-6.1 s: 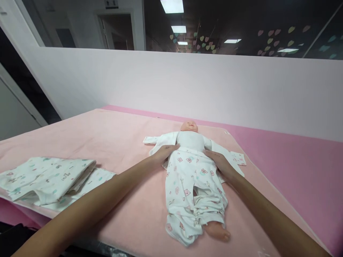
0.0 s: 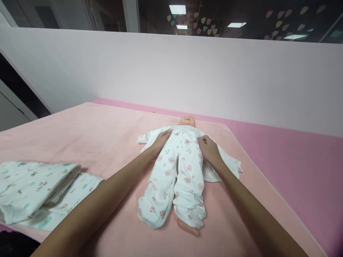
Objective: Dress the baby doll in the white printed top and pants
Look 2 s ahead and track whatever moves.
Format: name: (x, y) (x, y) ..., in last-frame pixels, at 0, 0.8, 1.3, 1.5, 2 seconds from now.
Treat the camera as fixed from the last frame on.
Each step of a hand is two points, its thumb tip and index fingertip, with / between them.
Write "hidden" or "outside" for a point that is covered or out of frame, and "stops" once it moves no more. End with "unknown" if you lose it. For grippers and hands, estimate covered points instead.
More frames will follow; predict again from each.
right hand: (198, 137)/(200, 143) (197, 134)/(199, 137) (173, 182)/(172, 179) (153, 246)/(159, 237) (165, 231)/(165, 238)

